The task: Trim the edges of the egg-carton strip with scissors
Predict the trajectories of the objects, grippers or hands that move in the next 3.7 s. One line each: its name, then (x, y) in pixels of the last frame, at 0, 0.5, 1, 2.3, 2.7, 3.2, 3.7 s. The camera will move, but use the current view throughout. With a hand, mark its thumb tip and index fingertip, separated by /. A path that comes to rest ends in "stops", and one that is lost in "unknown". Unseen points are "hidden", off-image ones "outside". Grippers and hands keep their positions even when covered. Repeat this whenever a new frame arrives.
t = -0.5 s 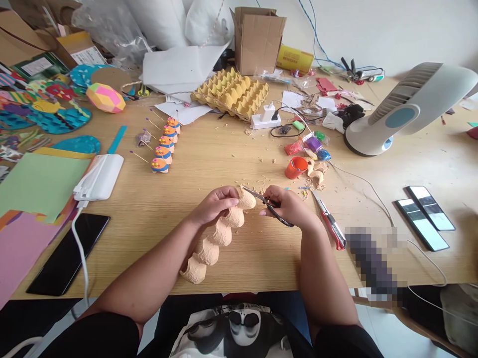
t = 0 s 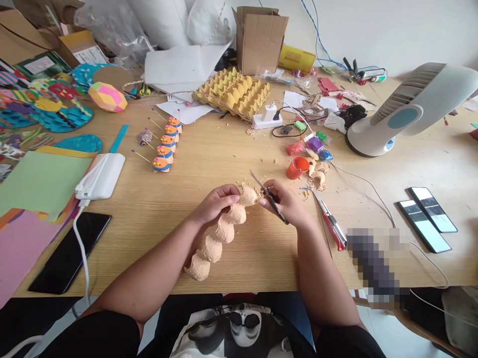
peach egg-carton strip: (223, 232) (231, 221) (225, 235) (227, 237) (228, 237) (228, 235) (220, 228)
left hand: (243, 197)/(235, 201) (234, 185)/(238, 187) (238, 198)/(242, 201) (240, 200)/(243, 202) (239, 200)/(243, 202) (238, 198)/(239, 200) (236, 191)/(236, 198)
right hand: (253, 203)/(263, 193) (253, 192)/(255, 186) (260, 199)/(260, 190) (261, 201)/(262, 187) (262, 201)/(261, 187) (255, 193)/(261, 186) (258, 203)/(257, 196)

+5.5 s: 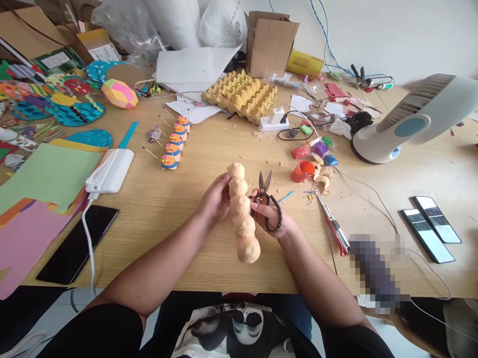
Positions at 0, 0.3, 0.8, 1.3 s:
peach egg-carton strip: (241, 210) (260, 198) (266, 187) (263, 188)
black-handled scissors: (264, 198) (281, 191) (292, 187) (289, 188)
right hand: (251, 204)/(254, 195) (269, 191)/(269, 186) (275, 187)/(279, 182) (271, 188)/(277, 182)

